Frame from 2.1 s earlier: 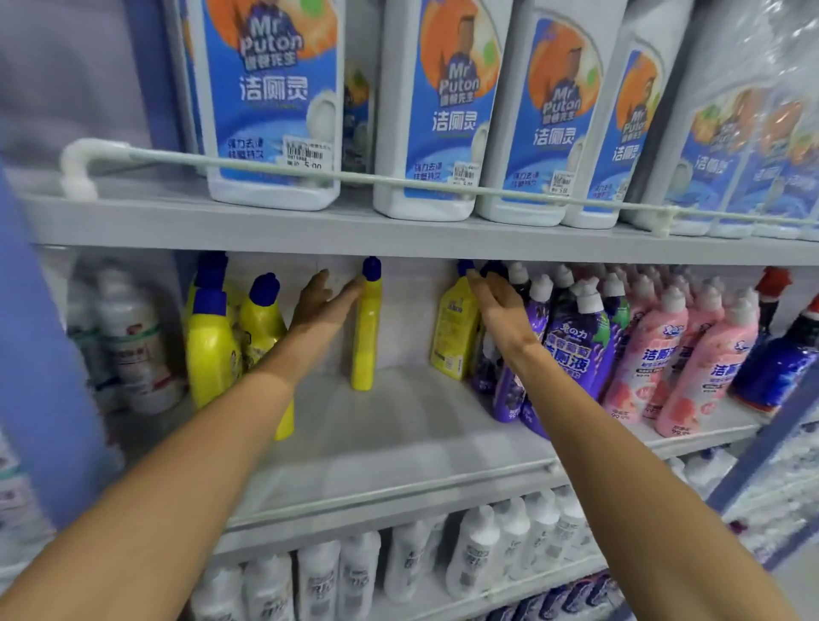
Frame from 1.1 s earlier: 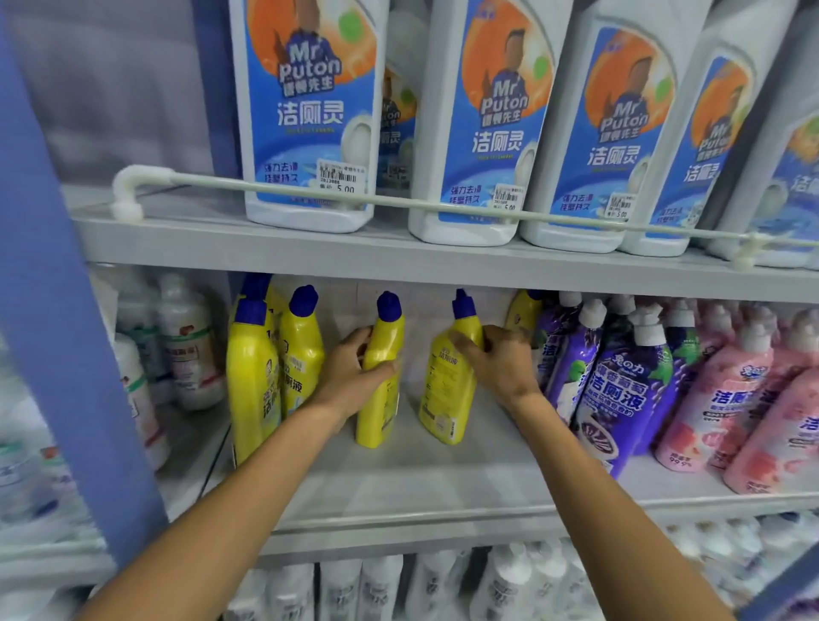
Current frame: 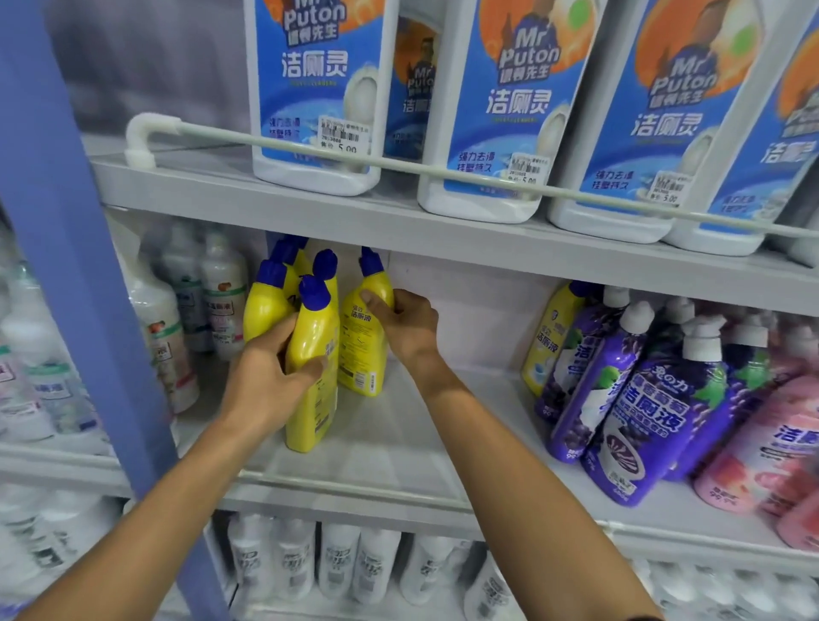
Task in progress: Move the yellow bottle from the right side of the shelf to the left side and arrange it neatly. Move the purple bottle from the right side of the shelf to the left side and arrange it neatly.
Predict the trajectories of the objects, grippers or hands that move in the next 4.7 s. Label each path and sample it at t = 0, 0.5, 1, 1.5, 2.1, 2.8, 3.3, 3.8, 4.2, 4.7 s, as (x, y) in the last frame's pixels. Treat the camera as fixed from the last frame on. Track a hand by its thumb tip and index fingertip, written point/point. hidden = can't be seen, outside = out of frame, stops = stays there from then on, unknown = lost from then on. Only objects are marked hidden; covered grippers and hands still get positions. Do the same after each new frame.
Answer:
yellow bottle with blue cap: (312, 369) (314, 367) (318, 367) (317, 367) (320, 360) (326, 349) (326, 358) stops
yellow bottle with blue cap: (554, 338) (554, 338) (535, 363) (510, 350) (404, 356) (379, 353) (386, 345) stops
left hand: (328, 359)/(317, 314) (328, 360)/(312, 320) (329, 359)/(314, 317) (331, 357)/(319, 319) (331, 356)/(314, 319) (335, 350)/(316, 330) (311, 329)/(320, 335) (452, 395)/(461, 395) (603, 367)/(582, 357) (596, 378)/(594, 364)
right hand: (366, 292)/(381, 319) (483, 279)/(518, 274) (559, 267)/(599, 263) (500, 286)/(521, 304) (401, 286)/(428, 325) (383, 301)/(392, 332) (478, 322)/(450, 328) outside/(709, 403) (739, 411)/(703, 393) (654, 415)/(670, 397)

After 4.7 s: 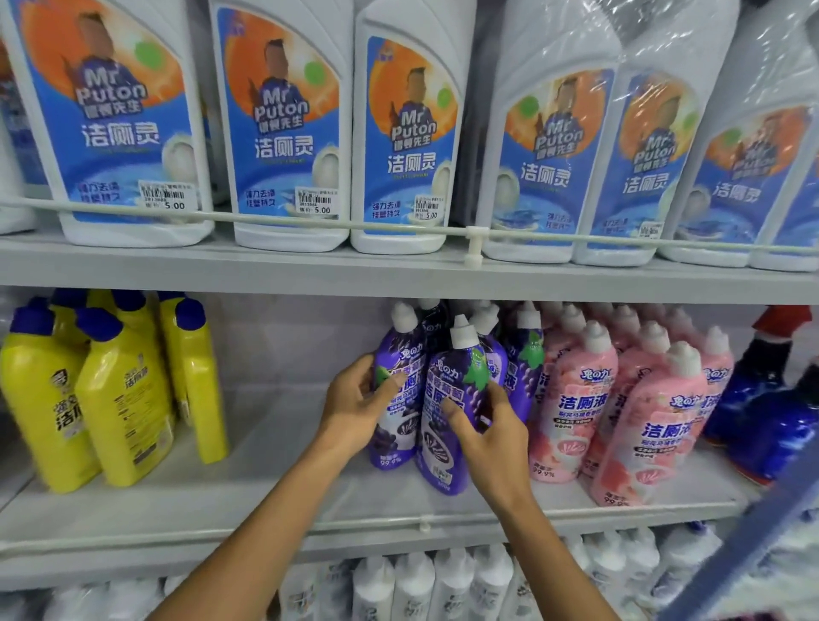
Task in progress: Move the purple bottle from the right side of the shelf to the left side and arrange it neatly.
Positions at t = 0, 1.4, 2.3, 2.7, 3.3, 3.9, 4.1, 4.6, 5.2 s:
purple bottle with white cap: (398, 388) (290, 355) (286, 348) (284, 341) stops
purple bottle with white cap: (452, 407) (344, 357) (333, 350) (328, 334) stops
purple bottle with white cap: (433, 330) (433, 330) (433, 330) (433, 330) (433, 330) (417, 366) (414, 363) (334, 395) (299, 376)
purple bottle with white cap: (523, 366) (523, 366) (523, 366) (523, 366) (523, 366) (513, 387) (517, 398) (438, 421) (358, 380)
left hand: (400, 379)/(399, 365) (297, 377)/(288, 357) (305, 374)/(290, 355) (285, 365)/(290, 358) (374, 333)/(388, 336) (437, 334)/(421, 313) (435, 346)/(421, 316) (359, 367)/(352, 337) (310, 384)/(294, 358)
right hand: (446, 405)/(461, 386) (350, 376)/(368, 371) (359, 376)/(372, 366) (371, 380)/(379, 377) (567, 363)/(542, 352) (517, 345)/(530, 329) (527, 355)/(538, 328) (450, 373)/(458, 342) (354, 382)/(371, 363)

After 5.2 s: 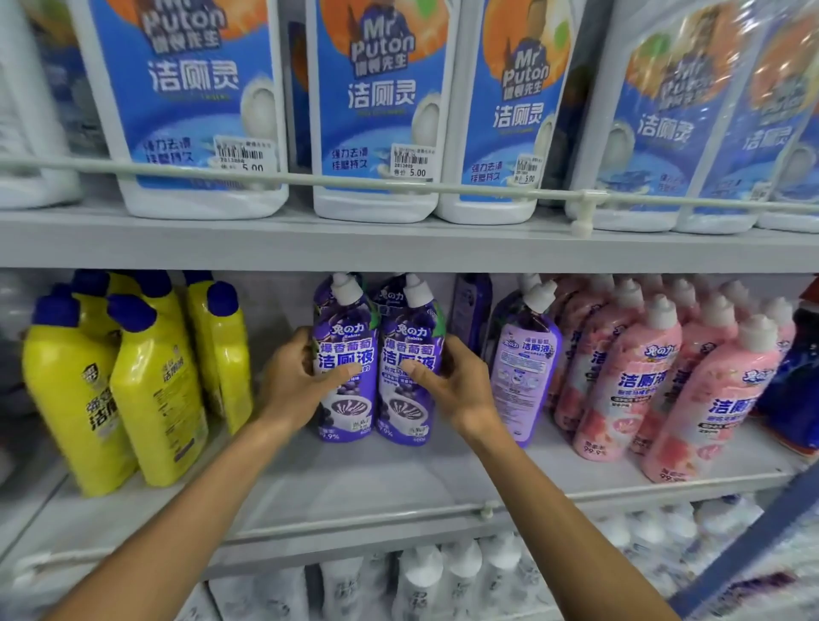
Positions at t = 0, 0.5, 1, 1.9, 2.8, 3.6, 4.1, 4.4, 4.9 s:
purple bottle with white cap: (346, 362) (336, 349) (337, 346) (345, 345) (357, 287) stops
purple bottle with white cap: (411, 365) (400, 351) (399, 346) (401, 345) (403, 339) stops
purple bottle with white cap: (522, 368) (522, 368) (522, 368) (522, 368) (522, 368) (531, 375) (553, 390) (496, 384) (454, 382)
purple bottle with white cap: (503, 318) (503, 318) (503, 318) (503, 318) (503, 318) (508, 332) (471, 369) (384, 384) (353, 380)
left hand: (359, 370)/(336, 343) (345, 347)/(321, 320) (345, 367)/(334, 346) (354, 364)/(343, 346) (310, 364)/(322, 363) (554, 293)/(535, 290) (486, 312)/(482, 300) (399, 319)/(392, 306) (374, 364)/(361, 319)
right hand: (405, 366)/(420, 346) (390, 346)/(411, 325) (404, 349)/(415, 328) (406, 347)/(418, 327) (531, 369)/(493, 368) (545, 348)/(554, 329) (571, 362)/(575, 339) (511, 357)/(516, 339) (466, 327)/(471, 362)

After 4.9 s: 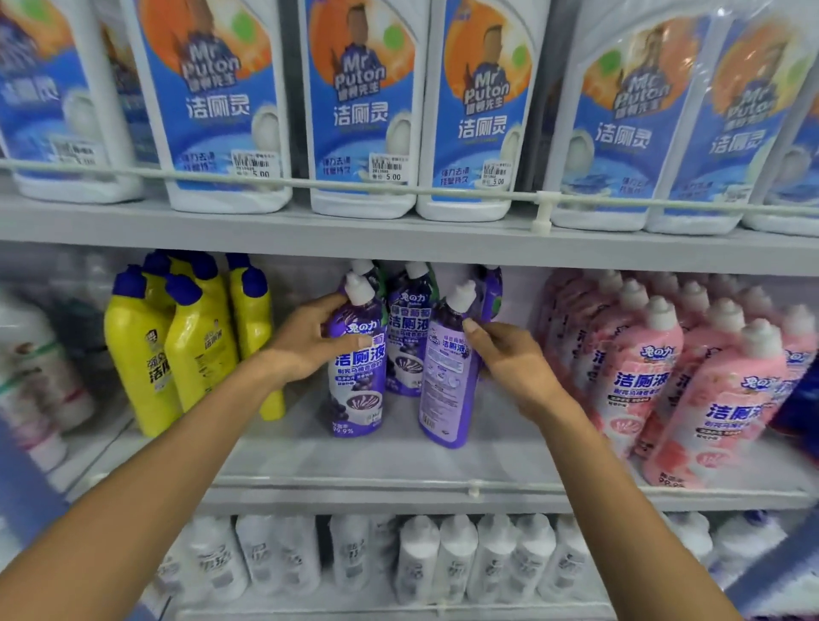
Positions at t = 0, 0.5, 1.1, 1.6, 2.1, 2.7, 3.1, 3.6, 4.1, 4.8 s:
purple bottle with white cap: (449, 369) (429, 372) (417, 353) (411, 344) (410, 344) (410, 344) (410, 344) (410, 344) (410, 344) hidden
purple bottle with white cap: (357, 359) (351, 351) (350, 346) (352, 340) stops
purple bottle with white cap: (490, 294) (490, 294) (490, 294) (490, 294) (490, 294) (477, 340) (470, 358) (448, 372) (414, 363) (409, 360)
left hand: (373, 345)/(367, 305) (350, 355)/(346, 325) (352, 355)/(347, 335) (348, 350)/(339, 342) (348, 348)/(341, 337) (350, 350)/(344, 339) (351, 351)/(344, 341) (353, 349)/(343, 341) (356, 353)/(343, 338) (357, 364)/(344, 349)
right hand: (458, 316)/(468, 352) (410, 326)/(437, 318) (388, 333)/(438, 332) (394, 345)/(425, 328) (459, 307)/(484, 303) (475, 327)/(482, 322) (464, 338)/(478, 310) (419, 373)/(466, 344) (390, 361)/(431, 354) (387, 373)/(429, 347)

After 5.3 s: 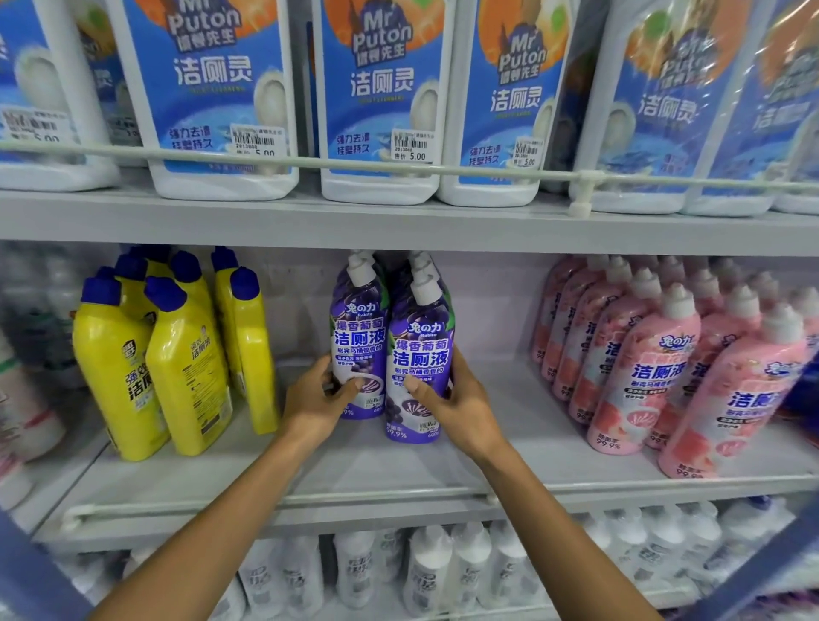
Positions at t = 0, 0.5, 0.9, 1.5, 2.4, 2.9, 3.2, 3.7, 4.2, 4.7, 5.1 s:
purple bottle with white cap: (418, 361) (432, 361) stops
left hand: (362, 380)/(349, 359) (377, 381)/(359, 363) (377, 381)/(356, 365) (328, 304)/(337, 303) (378, 251)/(382, 253) (374, 233)/(365, 236) (373, 243)/(369, 239) (370, 247)/(383, 247) (382, 253)/(394, 245) (372, 247)/(386, 242) (365, 258)/(367, 262)
right hand: (409, 382)/(429, 348) (422, 376)/(443, 345) (424, 375)/(454, 344) (473, 297)/(462, 304) (446, 259)/(440, 258) (431, 236)/(431, 240) (414, 240)/(416, 243) (427, 241)/(424, 245) (447, 256)/(443, 243) (447, 255)/(439, 238) (465, 249)/(459, 248)

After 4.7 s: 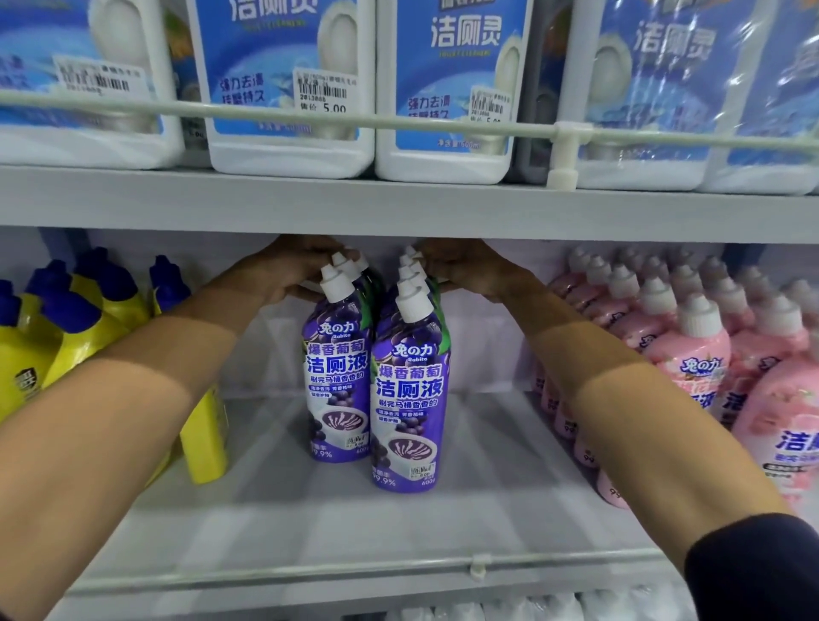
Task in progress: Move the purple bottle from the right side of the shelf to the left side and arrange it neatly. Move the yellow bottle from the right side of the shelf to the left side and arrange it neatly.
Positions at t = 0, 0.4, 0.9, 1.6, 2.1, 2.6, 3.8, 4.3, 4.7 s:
yellow bottle with blue cap: (203, 431) (203, 431) (203, 431) (203, 431) (203, 431) (203, 431) (203, 431) (194, 385) (206, 393)
left hand: (337, 259)/(352, 253) (324, 270)/(328, 276) (332, 365)/(335, 348) (336, 388)/(330, 370) (339, 390)/(329, 369) (343, 390)/(333, 368) outside (61, 421)/(30, 397) (60, 422)/(28, 386)
right hand: (426, 270)/(416, 251) (443, 260)/(436, 259) (393, 385)/(422, 328) (399, 389)/(427, 334) (403, 404)/(431, 354) (403, 406)/(433, 358) (265, 414)/(283, 406) (154, 378)/(185, 365) (163, 407)/(233, 345)

